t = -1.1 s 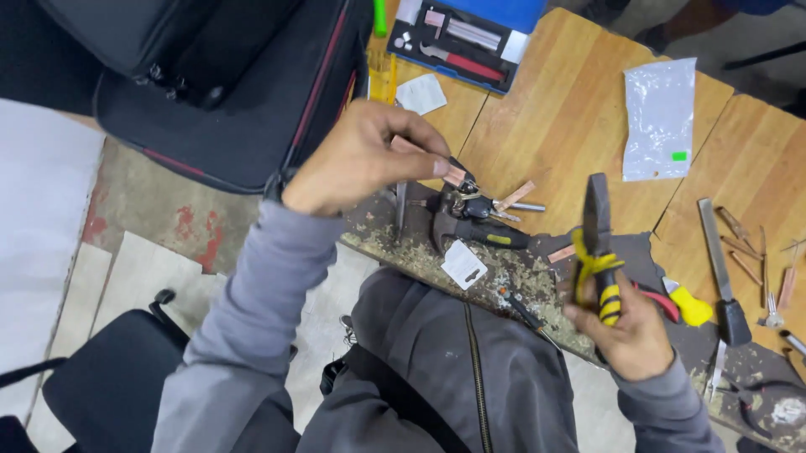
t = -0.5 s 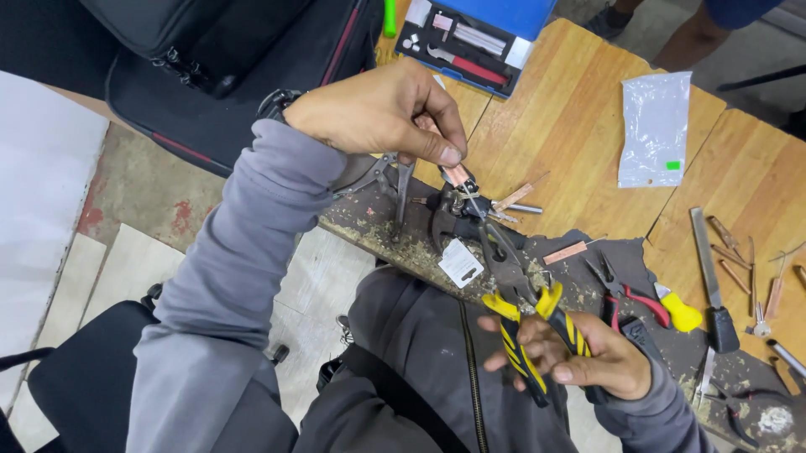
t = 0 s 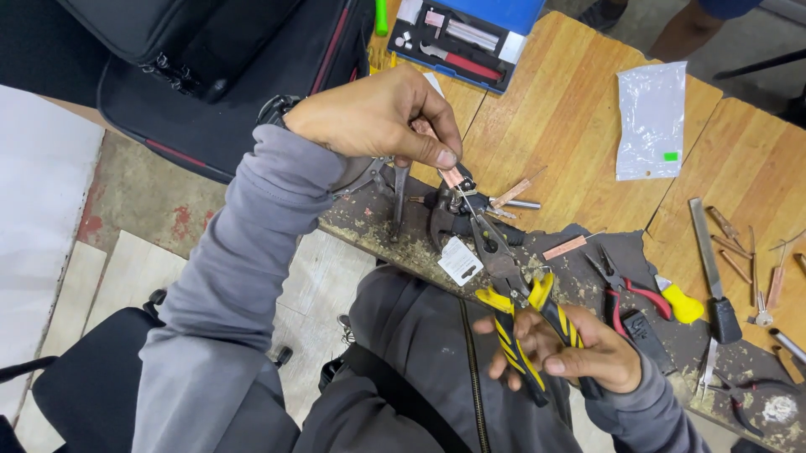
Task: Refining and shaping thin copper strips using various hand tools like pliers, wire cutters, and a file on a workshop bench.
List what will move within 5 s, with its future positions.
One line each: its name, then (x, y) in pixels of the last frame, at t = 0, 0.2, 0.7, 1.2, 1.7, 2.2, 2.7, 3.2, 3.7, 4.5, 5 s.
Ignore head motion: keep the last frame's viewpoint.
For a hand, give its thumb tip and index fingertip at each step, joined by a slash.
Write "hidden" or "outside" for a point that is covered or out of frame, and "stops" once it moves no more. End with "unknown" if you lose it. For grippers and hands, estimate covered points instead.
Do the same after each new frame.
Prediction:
yellow and black pliers: (513, 289) (511, 287) (500, 263) (488, 259) (490, 260) (490, 260) (485, 266) (483, 255) (489, 260) (485, 254) (479, 258)
copper strip with thin wire tip: (443, 164) (442, 166) (448, 136) (448, 147) (453, 147) (453, 148) (454, 157) (458, 148) (455, 133) (458, 143) (457, 155)
left hand: (456, 168)/(452, 166) (455, 169)/(451, 169) (422, 75)/(449, 81) (441, 80)/(459, 93) (450, 75)/(465, 90) (448, 77)/(462, 93) (459, 71)/(462, 100) (462, 73)/(462, 98) (447, 59)/(455, 81) (463, 61)/(461, 86) (490, 73)/(481, 97)
right hand: (547, 369)/(517, 341) (546, 367)/(521, 340) (515, 337)/(509, 318) (504, 336)/(481, 305) (507, 334)/(489, 307) (504, 334)/(490, 307) (502, 335)/(497, 311) (497, 325)/(488, 297) (506, 336)/(487, 303) (498, 325)/(489, 299) (495, 327)/(490, 305)

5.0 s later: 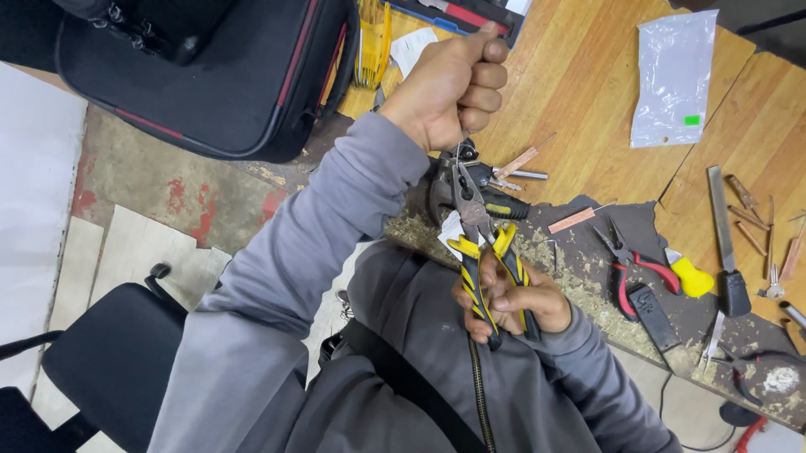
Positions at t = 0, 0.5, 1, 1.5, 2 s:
yellow and black pliers: (480, 234) (502, 221) (484, 221) (484, 216) (482, 226)
copper strip with thin wire tip: (457, 121) (439, 87) (441, 91) (443, 92) (445, 100)
left hand: (495, 24)/(485, 53) (426, 7)/(442, 24) (426, 7)/(437, 28) (430, 11)/(440, 31) (434, 3)/(431, 48)
right hand: (496, 307)/(492, 284) (507, 298)/(491, 263) (499, 301)/(480, 269) (500, 294)/(477, 263) (500, 296)/(487, 269)

